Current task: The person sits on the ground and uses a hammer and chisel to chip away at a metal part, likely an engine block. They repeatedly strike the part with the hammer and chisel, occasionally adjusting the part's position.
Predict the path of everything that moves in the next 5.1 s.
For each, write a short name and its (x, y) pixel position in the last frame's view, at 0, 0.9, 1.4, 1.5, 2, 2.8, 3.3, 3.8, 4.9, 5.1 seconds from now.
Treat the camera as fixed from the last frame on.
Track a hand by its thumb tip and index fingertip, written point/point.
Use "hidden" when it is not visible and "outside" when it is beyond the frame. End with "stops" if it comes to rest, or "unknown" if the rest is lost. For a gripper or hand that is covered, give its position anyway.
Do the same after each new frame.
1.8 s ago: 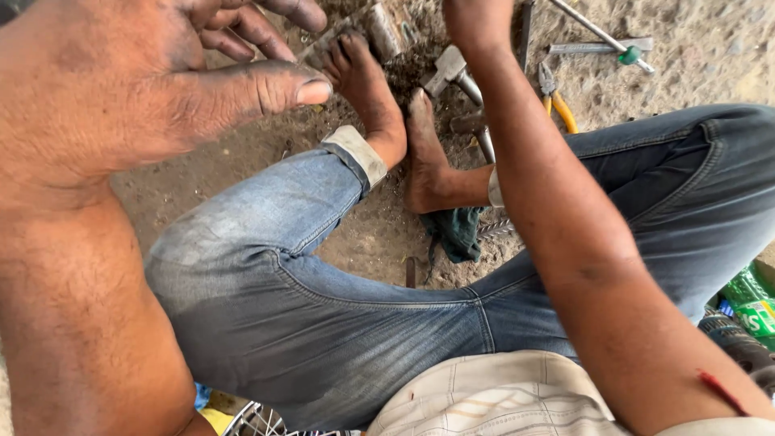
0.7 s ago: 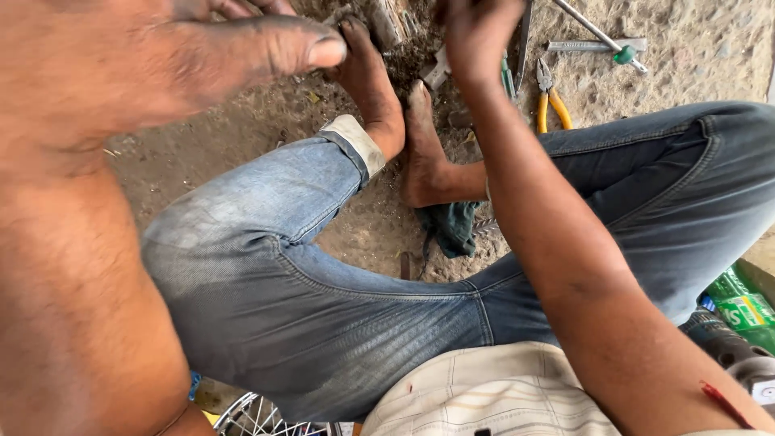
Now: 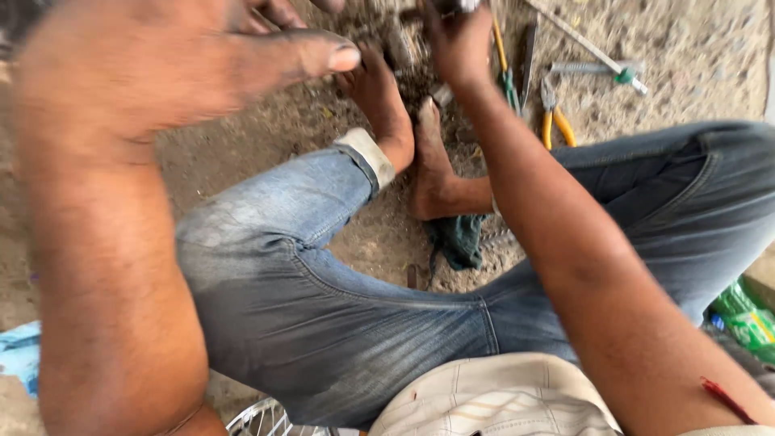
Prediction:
flat metal file with teal handle: (424, 12) outside outside outside (467, 9) (522, 58) (512, 63) (549, 72) (534, 80) (535, 78)
left hand: (327, 75)/(281, 21) (335, 65)/(288, 6) (353, 83)/outside (352, 89)/outside (364, 89)/outside outside (341, 4)/outside (321, 21)/(300, 16) outside (281, 37)/outside
right hand: outside outside outside outside outside/(461, 1) (512, 42)/(508, 65) (509, 44)/(500, 71) (584, 58)/(550, 76) (569, 61)/(541, 82) (561, 62)/(536, 82)

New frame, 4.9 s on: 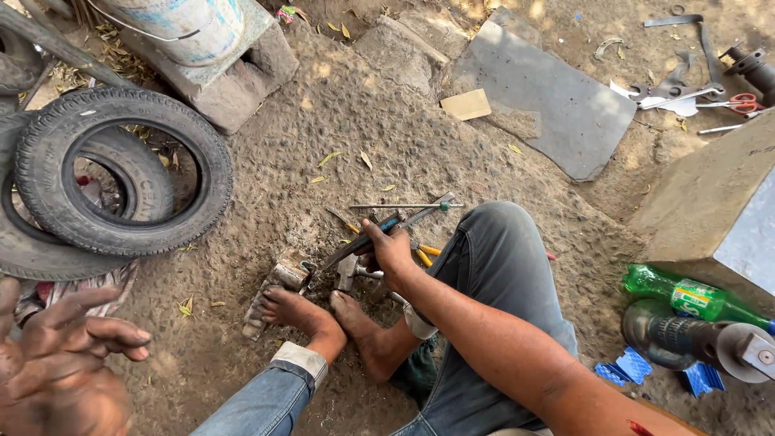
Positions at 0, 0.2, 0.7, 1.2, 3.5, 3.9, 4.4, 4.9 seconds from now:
flat metal file with teal handle: (361, 241) (361, 240) (358, 251) (337, 265) (321, 258) (323, 252) (341, 256) (310, 241)
left hand: (53, 329)/(100, 308) (182, 342)/(172, 306) (214, 355)/(198, 303) (205, 362)/(193, 308) unknown
right hand: (367, 221)/(368, 238) (363, 225)/(366, 240) (351, 242)/(359, 252) (343, 262)/(329, 256) (330, 259)/(320, 246) (339, 260)/(329, 254) (350, 256)/(343, 252) (325, 249)/(320, 239)

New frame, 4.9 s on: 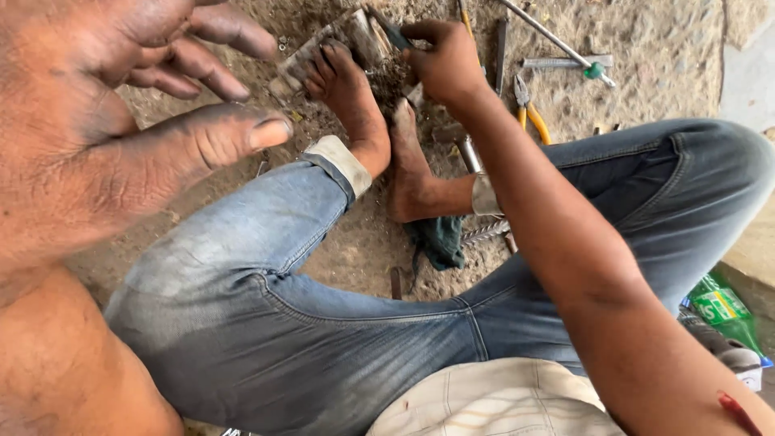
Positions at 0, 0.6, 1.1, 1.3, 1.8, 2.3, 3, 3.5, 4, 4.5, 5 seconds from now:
flat metal file with teal handle: (395, 34) (389, 38) (407, 36) (412, 17) (414, 22) (415, 19) (399, 38) (413, 34) (427, 27) (428, 24) (397, 66)
left hand: (265, 143)/(263, 26) (261, 130)/(261, 11) (260, 127)/(257, 19) (255, 118)/(251, 13) (258, 121)/outside (258, 125)/outside (261, 126)/outside (266, 125)/outside (267, 122)/outside (266, 126)/outside (268, 131)/(277, 3)
right hand: (409, 61)/(407, 40) (423, 49)/(415, 35) (422, 47)/(418, 33) (416, 47)/(412, 33) (416, 51)/(416, 43) (416, 49)/(417, 43) (413, 55)/(411, 58) (418, 54)/(416, 58) (422, 50)/(418, 52) (423, 51)/(422, 56) (407, 83)/(411, 79)

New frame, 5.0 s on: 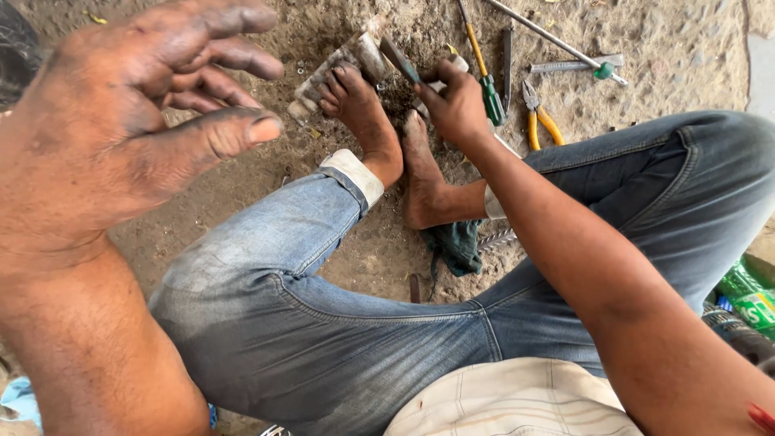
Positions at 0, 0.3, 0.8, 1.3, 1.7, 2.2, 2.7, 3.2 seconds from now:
flat metal file with teal handle: (408, 69) (403, 49) (403, 53) (415, 85) (422, 82) (411, 75) stops
left hand: (267, 133)/(270, 18) (272, 143)/(274, 28) (255, 159)/(261, 31) (249, 140)/(249, 35) (260, 139)/(256, 36) (269, 158)/(272, 81) (308, 163)/(320, 51) (309, 143)/(321, 37)
right hand: (419, 85)/(423, 81) (411, 72)/(417, 62) (408, 78)/(418, 50) (430, 106)/(426, 89) (426, 97)/(426, 79) (422, 97)/(424, 90) stops

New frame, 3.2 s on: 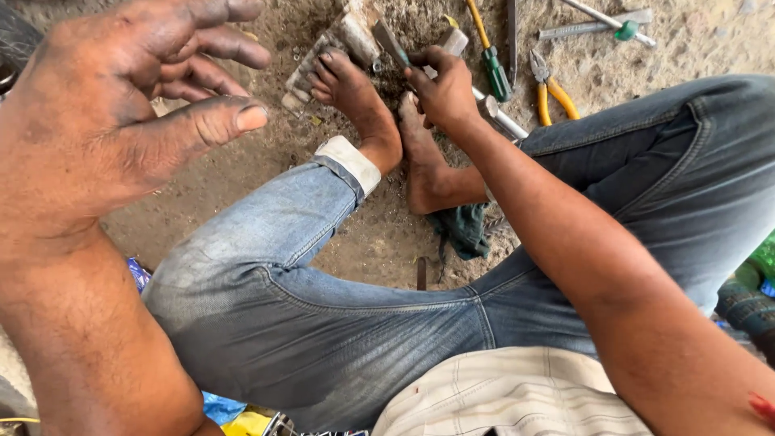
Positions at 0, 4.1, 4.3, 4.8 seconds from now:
flat metal file with teal handle: (397, 51) (388, 56) (467, 70) (481, 55)
right hand: (410, 71)/(413, 62) (425, 72)/(419, 62) (485, 75)/(484, 54) (491, 66)/(508, 29)

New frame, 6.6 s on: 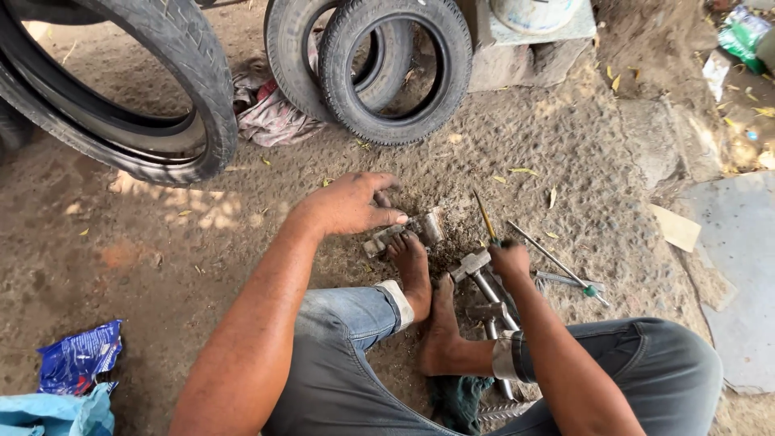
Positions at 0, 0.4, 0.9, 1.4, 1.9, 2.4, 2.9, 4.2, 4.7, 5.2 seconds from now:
yellow screwdriver with green handle: (492, 231) (543, 219) (558, 222) (558, 220) (556, 223) (571, 221) (561, 217) (514, 223) (522, 223) (523, 220)
metal bracket part with cylindrical end: (409, 230) (409, 230) (409, 230) (433, 233) (433, 232) (435, 238) (437, 256) (442, 234) (442, 229) (431, 237)
left hand: (405, 224)/(398, 182) (424, 217)/(416, 178) (410, 214)/(407, 194) (435, 248)/(416, 220) (428, 247)/(418, 231) (421, 243)/(422, 235) (430, 244)/(432, 238) (430, 238)/(432, 210) (436, 233)/(429, 205) (425, 231)/(419, 224)
right hand: (491, 249)/(498, 249) (555, 247)/(558, 226) (562, 246)/(570, 232) (554, 256)/(563, 244) (550, 253)/(560, 243) (557, 249)/(567, 242) (553, 246)/(562, 240) (553, 249)/(566, 237) (550, 250)/(561, 234) (537, 252)/(544, 243)

